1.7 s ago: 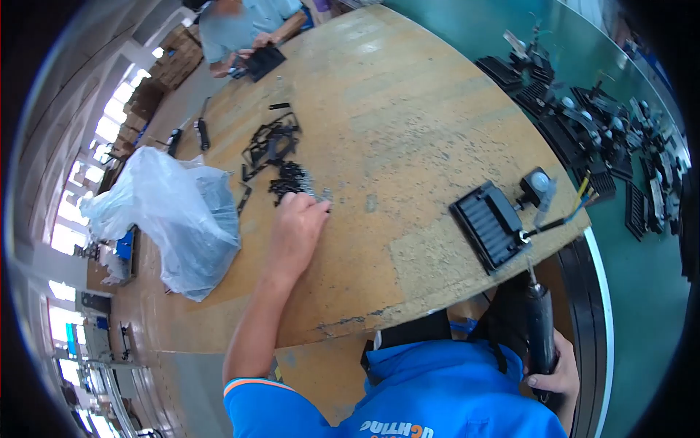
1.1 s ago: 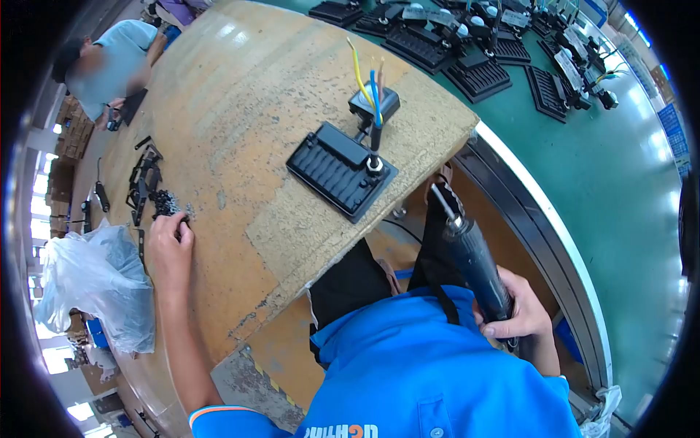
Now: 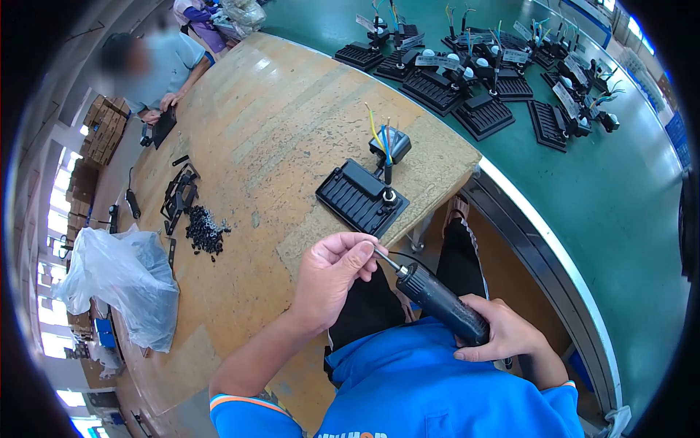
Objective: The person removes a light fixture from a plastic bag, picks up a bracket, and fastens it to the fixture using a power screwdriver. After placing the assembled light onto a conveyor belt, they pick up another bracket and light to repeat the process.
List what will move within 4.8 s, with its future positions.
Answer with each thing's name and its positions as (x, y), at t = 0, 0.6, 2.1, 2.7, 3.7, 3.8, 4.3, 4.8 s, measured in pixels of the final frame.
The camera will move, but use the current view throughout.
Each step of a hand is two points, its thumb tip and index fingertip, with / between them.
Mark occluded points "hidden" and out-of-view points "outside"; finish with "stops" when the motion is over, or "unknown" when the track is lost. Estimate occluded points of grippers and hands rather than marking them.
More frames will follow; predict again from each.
black power screwdriver: (442, 303) (437, 299) (467, 286) (457, 282) (444, 285) (444, 285) (443, 285) (453, 284)
black U-shaped bracket: (338, 216) (338, 216) (338, 216) (346, 221) (314, 190) (314, 189) (337, 230) (346, 222)
small black screw: (373, 249) (368, 242) (414, 222) (397, 223) (379, 220) (379, 221) (381, 221) (391, 220)
left hand: (364, 243)/(375, 241) (354, 239)/(370, 233) (227, 234)/(223, 234) (325, 181)/(327, 181) (368, 218)/(366, 212) (365, 221)/(368, 213) (313, 187)/(311, 179) (331, 170)/(329, 166)
right hand: (457, 362)/(450, 314) (450, 356)/(439, 313) (477, 342)/(472, 303) (467, 336)/(462, 293) (456, 341)/(448, 297) (455, 343)/(449, 296) (456, 342)/(447, 297) (464, 338)/(458, 293)

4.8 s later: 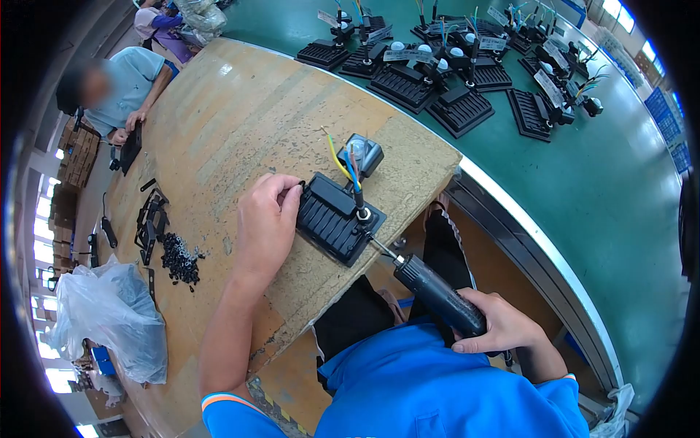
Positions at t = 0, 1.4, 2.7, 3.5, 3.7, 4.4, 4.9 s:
black power screwdriver: (440, 297) (451, 289) (469, 301) (451, 277) (449, 275) (435, 284) (444, 286)
black U-shaped bracket: (319, 243) (345, 260) (337, 254) (364, 203) (359, 184) (351, 189) (348, 186)
left hand: (297, 189)/(295, 185) (333, 205)/(332, 182) (340, 218)/(330, 181) (312, 260)/(315, 216) (302, 248)/(295, 208) (296, 250)/(281, 189) (197, 266)/(194, 257)
right hand: (455, 352)/(446, 305) (468, 340)/(460, 300) (487, 349)/(466, 313) (460, 338)/(448, 292) (454, 334)/(443, 283) (445, 348)/(431, 292) (452, 347)/(441, 291)

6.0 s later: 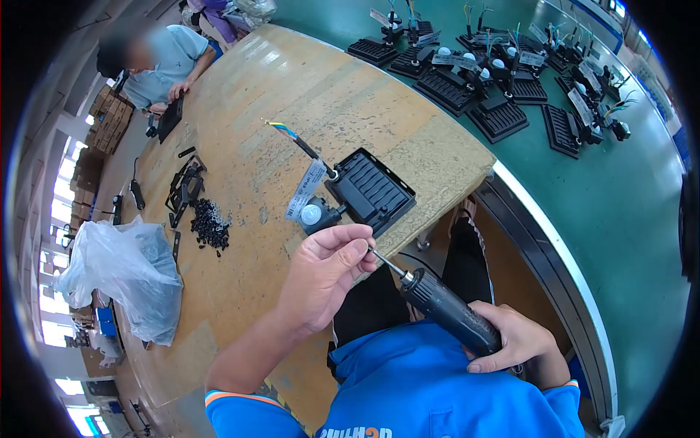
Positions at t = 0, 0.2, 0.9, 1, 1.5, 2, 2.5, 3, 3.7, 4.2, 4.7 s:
black power screwdriver: (452, 312) (452, 312) (442, 307) (437, 306) (431, 300) (435, 306) (467, 296) (469, 299) (457, 289) (449, 284) (446, 283)
small black screw: (370, 246) (376, 247) (364, 246) (361, 249) (350, 238) (346, 238) (409, 216) (410, 230) (395, 224) (386, 221) (386, 220)
left hand: (358, 245)/(368, 231) (365, 245)/(372, 233) (353, 248)/(355, 230) (347, 248)/(352, 229) (339, 249)/(340, 226) (341, 267)/(347, 240) (234, 234)/(232, 229) (239, 224)/(237, 221) (373, 213)/(374, 207) (375, 206)/(372, 202) (383, 205)/(376, 208)
right hand: (469, 374)/(454, 321) (469, 373)/(456, 321) (456, 367)/(445, 320) (455, 363)/(442, 320) (448, 363)/(436, 320) (449, 366)/(436, 319) (475, 356)/(461, 303) (480, 355)/(473, 319) (470, 344)/(460, 303) (460, 341)/(454, 300) (460, 335)/(448, 300)

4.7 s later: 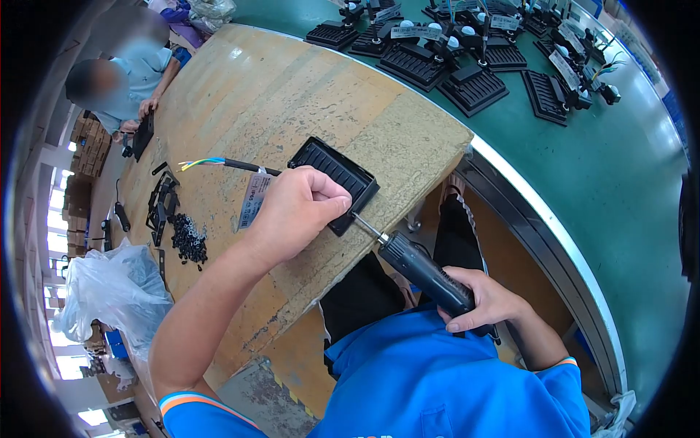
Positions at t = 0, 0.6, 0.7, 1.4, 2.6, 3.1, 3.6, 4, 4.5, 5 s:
black power screwdriver: (427, 276) (430, 268) (431, 267) (436, 258) (442, 269) (444, 264) (438, 263) (437, 265) (446, 270) (573, 237)
black floodlight with sensor: (332, 182) (333, 181) (336, 180) (348, 178) (370, 180) (376, 180) (376, 182) (373, 180) (364, 174) (351, 172)
black U-shaped bracket: (347, 160) (347, 159) (346, 157) (354, 158) (364, 161) (365, 157) (364, 157) (364, 156) (356, 151) (363, 156)
small black screw: (354, 215) (351, 211) (354, 210) (360, 210) (366, 208) (370, 206) (366, 204) hidden hidden hidden
left hand: (345, 202)/(340, 205) (326, 213)/(335, 204) (326, 216)/(337, 203) (323, 216)/(339, 190) (319, 203)/(328, 183) (318, 200)/(329, 185) (320, 202)/(329, 188) (320, 201)/(331, 182) (320, 201)/(331, 181) (324, 206)/(355, 153)
right hand: (446, 332)/(432, 294) (451, 325)/(440, 285) (451, 325)/(435, 284) (461, 310)/(441, 273) (453, 334)/(456, 272) (457, 326)/(454, 281) (462, 323)/(440, 291) (469, 311)/(433, 294) (485, 313)/(446, 294) (574, 279)/(559, 234)

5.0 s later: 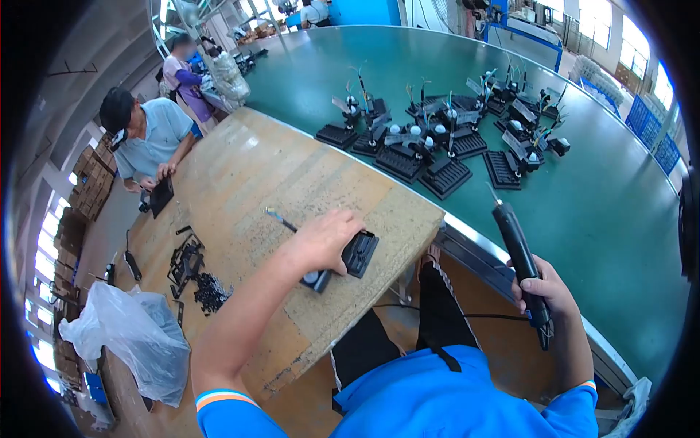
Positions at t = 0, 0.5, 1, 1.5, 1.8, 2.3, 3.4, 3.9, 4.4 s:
black power screwdriver: (521, 263) (533, 238) (531, 242) (528, 242) (528, 241) (523, 240) (521, 245) stops
black floodlight with sensor: (350, 252) (301, 240) (269, 116) (278, 77) (278, 77) (278, 77) hidden hidden hidden
black floodlight with sensor: (337, 135) (337, 135) (337, 135) (344, 126) (349, 108) (292, 237) (307, 249) (307, 249) (313, 245)
black U-shaped bracket: hidden hidden hidden hidden hidden hidden (177, 296) (273, 240) hidden
left hand: (342, 269)/(363, 231) (295, 214)/(317, 197) (274, 97)/(271, 84) (353, 120)/(344, 117) (335, 107)/(337, 112) (312, 227)/(307, 228) (187, 319)/(191, 315) (298, 274)/(301, 262) (326, 259)/(288, 220)
right hand: (525, 288)/(512, 266) (545, 253)/(527, 244) (549, 262)/(526, 252) (546, 264)/(524, 253) (540, 261)/(524, 250) (535, 267)/(524, 245) (529, 272)/(519, 249) stops

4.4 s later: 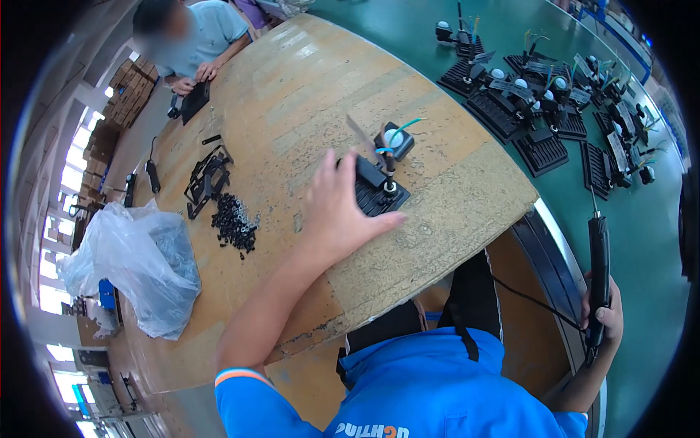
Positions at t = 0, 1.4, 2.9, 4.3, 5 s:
black power screwdriver: (598, 276) (491, 325) (461, 321) (483, 313) (488, 327)
black floodlight with sensor: (374, 188) (372, 218) (372, 218) (372, 218) (400, 231)
black U-shaped bracket: hidden (344, 235) (344, 235) (344, 235) (390, 259)
small black screw: hidden hidden (401, 262) (426, 240) (433, 263)
left hand: (387, 212)/(348, 149) (251, 241)/(254, 234) (390, 260)/(390, 244) (268, 227)/(264, 227) (379, 198)/(377, 194)
right hand: (599, 310)/(589, 274) (497, 386)/(493, 335) (468, 382)/(465, 326) (491, 372)/(483, 323) (498, 382)/(488, 334)

